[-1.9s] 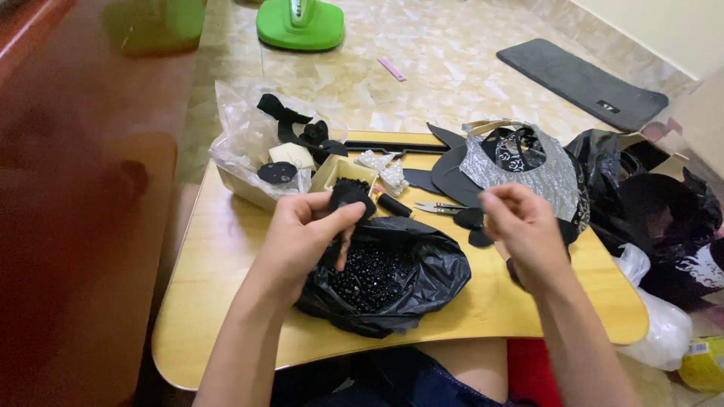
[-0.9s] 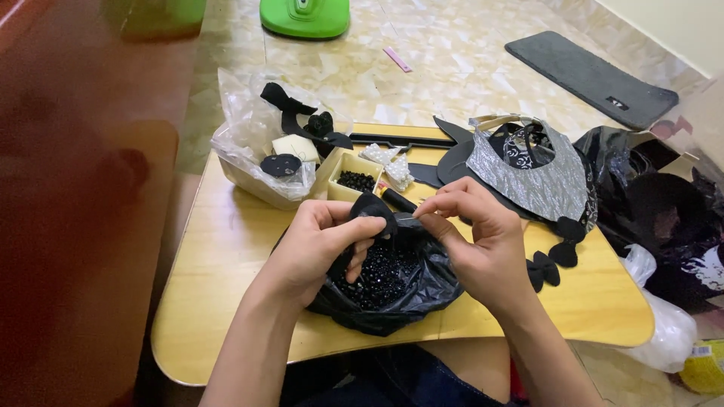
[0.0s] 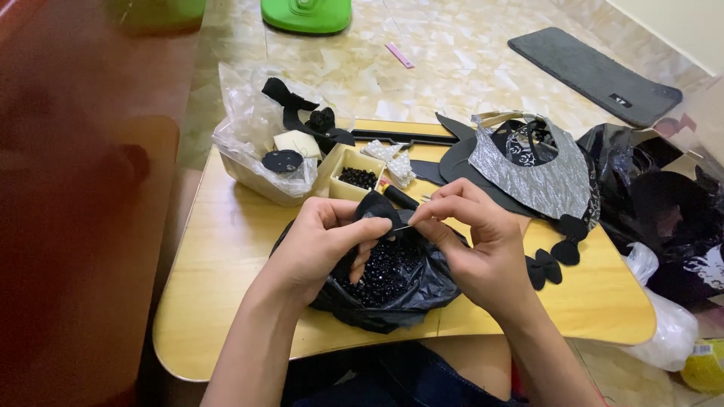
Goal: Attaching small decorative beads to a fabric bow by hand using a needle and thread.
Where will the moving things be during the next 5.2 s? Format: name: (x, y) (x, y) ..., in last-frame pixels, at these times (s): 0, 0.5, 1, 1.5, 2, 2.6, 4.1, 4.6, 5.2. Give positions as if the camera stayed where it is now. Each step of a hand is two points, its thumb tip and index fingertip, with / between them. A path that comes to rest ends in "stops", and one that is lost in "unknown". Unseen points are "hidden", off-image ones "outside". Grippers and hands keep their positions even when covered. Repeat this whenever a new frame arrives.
black fabric bow with glue marks: (376, 213) (379, 215) (378, 215) (379, 215) (382, 214) (382, 211) (363, 185) (363, 185) (360, 194)
sewing needle with thread: (402, 228) (411, 219) (411, 219) (408, 222) (389, 214) (392, 209) (391, 193) (402, 187) (519, 184)
left hand: (385, 227)/(372, 241) (386, 232)/(373, 244) (387, 231)/(373, 245) (388, 233)/(374, 248) (398, 234)/(378, 251) (387, 230)/(385, 246) (374, 199)/(371, 213) (377, 202)/(374, 215) (374, 206)/(363, 229)
right hand: (413, 221)/(408, 222) (419, 215)/(417, 214) (418, 217)/(415, 216) (413, 219)/(410, 215) (396, 224)/(404, 207) (402, 195)/(402, 192) (404, 203)/(393, 192) (417, 193)/(404, 185) (497, 169)/(487, 168)

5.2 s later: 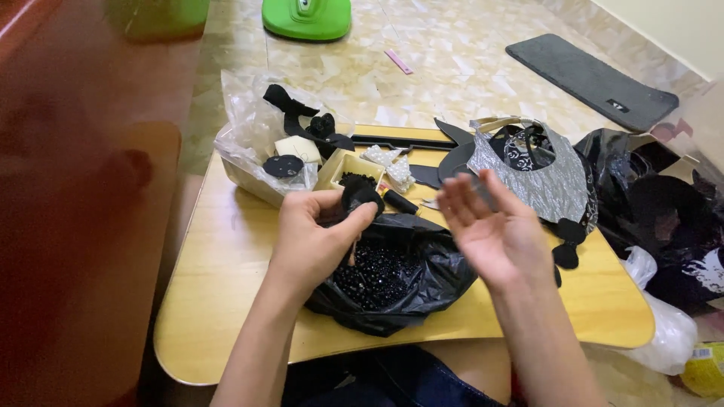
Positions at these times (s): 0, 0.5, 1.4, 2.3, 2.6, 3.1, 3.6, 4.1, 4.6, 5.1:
black fabric bow with glue marks: (359, 197) (307, 227) (340, 228) (345, 229) (356, 230) (358, 227) (337, 196) (327, 185) (332, 184) (347, 187)
sewing needle with thread: (518, 187) (587, 185) (402, 218) (372, 236) (368, 235) (367, 228) (444, 162) (412, 253) (383, 205) (370, 204)
left hand: (372, 209)/(361, 232) (312, 237)/(295, 257) (350, 243)/(329, 258) (353, 246)/(336, 260) (362, 250)/(344, 263) (371, 252)/(351, 266) (348, 208)/(346, 226) (349, 195)/(337, 224) (351, 194)/(340, 220) (360, 199)/(353, 219)
right hand: (495, 172)/(485, 171) (601, 183)/(596, 184) (409, 221)/(405, 215) (383, 238)/(379, 235) (380, 243)/(378, 236) (367, 240)/(372, 224) (451, 155)/(442, 166) (417, 253)/(413, 265) (389, 213)/(387, 208) (375, 210)/(374, 205)

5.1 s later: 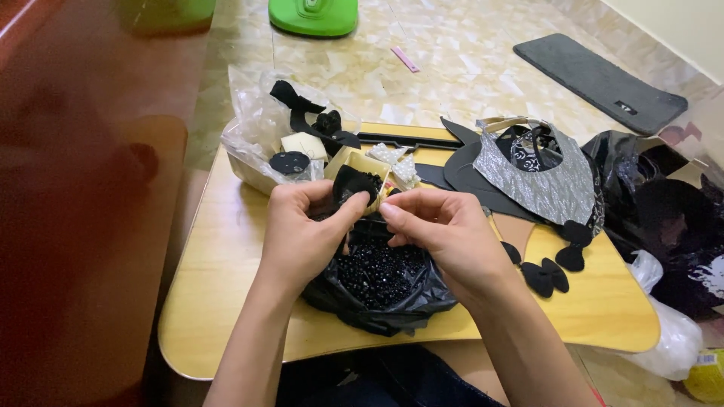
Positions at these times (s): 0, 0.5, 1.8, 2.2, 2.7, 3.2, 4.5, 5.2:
black fabric bow with glue marks: (355, 187) (360, 196) (319, 226) (336, 236) (353, 240) (366, 235) (382, 265) (386, 264)
sewing needle with thread: (378, 203) (407, 178) (584, 182) (522, 195) (379, 249) (393, 232) (402, 231) (404, 231)
metal thread snips: (467, 206) (467, 206) (467, 206) (467, 206) (467, 206) (448, 195) (424, 251) (425, 253)
left hand: (368, 198)/(360, 218) (371, 208)/(362, 229) (330, 240)/(343, 216) (337, 248)/(346, 243) (369, 255)/(369, 253) (385, 246)/(384, 244) (397, 237)/(403, 239) (394, 238)/(399, 240)
right hand: (382, 210)/(381, 205) (420, 177)/(407, 168) (595, 183)/(590, 181) (527, 198)/(528, 194) (491, 191)/(488, 197) (451, 199)/(455, 201) (423, 247)/(428, 279) (422, 248)/(429, 278)

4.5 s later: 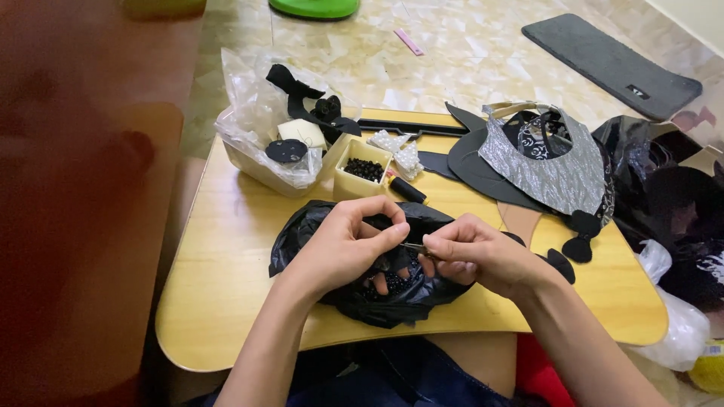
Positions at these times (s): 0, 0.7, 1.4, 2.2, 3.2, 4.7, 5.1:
black fabric bow with glue marks: (385, 260) (388, 259) (370, 239) (348, 228) (348, 220) (362, 224) (383, 263)
sewing needle with thread: (405, 225) (407, 225) (378, 207) (355, 198) hidden (406, 205) (340, 137)
metal thread snips: (428, 249) (429, 249) (442, 188) stops
bunch of black felt bow pieces: (549, 263) (549, 263) (549, 263) (582, 211) (318, 122) (336, 137) (336, 137)
left hand: (399, 231)/(406, 233) (397, 232)/(402, 234) (374, 210)/(378, 211) (354, 203)/(356, 206) (359, 209)/(359, 209) (401, 210)/(399, 215) (319, 131)/(334, 132)
right hand: (427, 240)/(431, 273) (425, 242)/(432, 273) (537, 206)/(533, 197) (550, 214)/(574, 192) (339, 145)/(318, 143) (440, 205)/(436, 219) (468, 177)/(468, 187)

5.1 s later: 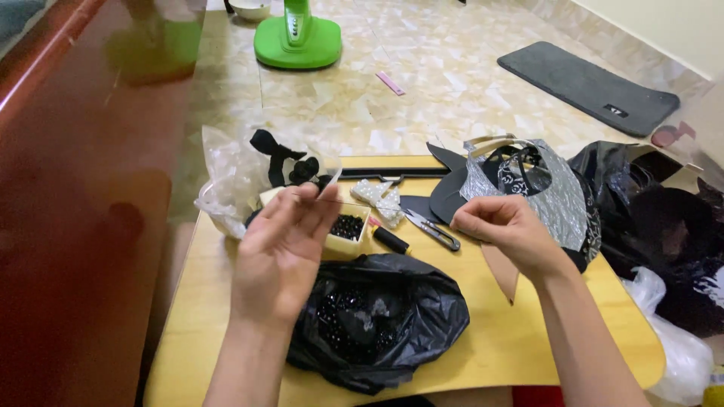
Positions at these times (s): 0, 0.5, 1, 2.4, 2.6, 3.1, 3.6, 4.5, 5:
sewing needle with thread: (308, 198) (267, 160) (306, 170) (384, 193) (382, 207) (426, 203) (425, 197) (375, 186) (495, 141)
left hand: (286, 194)/(301, 193) (252, 156)/(263, 152) (302, 169)/(299, 167) (377, 211)/(380, 194) (372, 211)/(377, 199) (411, 214)/(387, 198) (415, 209)/(411, 193) (379, 195)/(379, 195) (345, 245)/(341, 252)
right hand: (451, 217)/(452, 227) (460, 201)/(459, 208) (517, 159)/(506, 169) (391, 189)/(389, 190) (395, 199)/(396, 209) (428, 200)/(427, 207) (432, 192)/(427, 192) (372, 190)/(375, 186) (500, 135)/(493, 145)

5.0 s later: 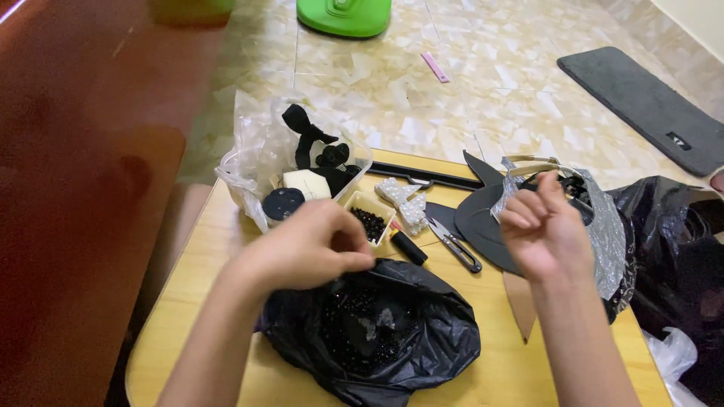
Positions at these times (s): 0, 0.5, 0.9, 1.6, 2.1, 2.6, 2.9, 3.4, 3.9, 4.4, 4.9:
sewing needle with thread: (553, 174) (594, 187) (584, 203) (335, 252) (444, 253) (494, 279) (499, 291) (473, 267) hidden hidden hidden
black bow with pearl: (607, 313) (607, 313) (607, 313) (607, 313) (607, 313) (607, 313) (607, 313) (618, 312) (476, 221) stops
left hand: (364, 263)/(358, 268) (308, 268)/(309, 275) (319, 250)/(316, 260) (329, 258)/(325, 269) (441, 257)/(442, 261) (487, 285)/(482, 286) (491, 293)/(491, 294) (464, 272)/(466, 268) (462, 250)/(460, 229) (462, 233)/(465, 244) (467, 234)/(464, 246)
right hand: (560, 168)/(550, 178) (604, 181)/(596, 189) (591, 199)/(581, 203) (610, 238)/(601, 239) (554, 274)/(568, 279) (558, 280)/(559, 286) (558, 287)/(569, 294) (602, 320)/(609, 329) (474, 232)/(478, 230) (497, 219)/(488, 248) (483, 238)/(476, 235)

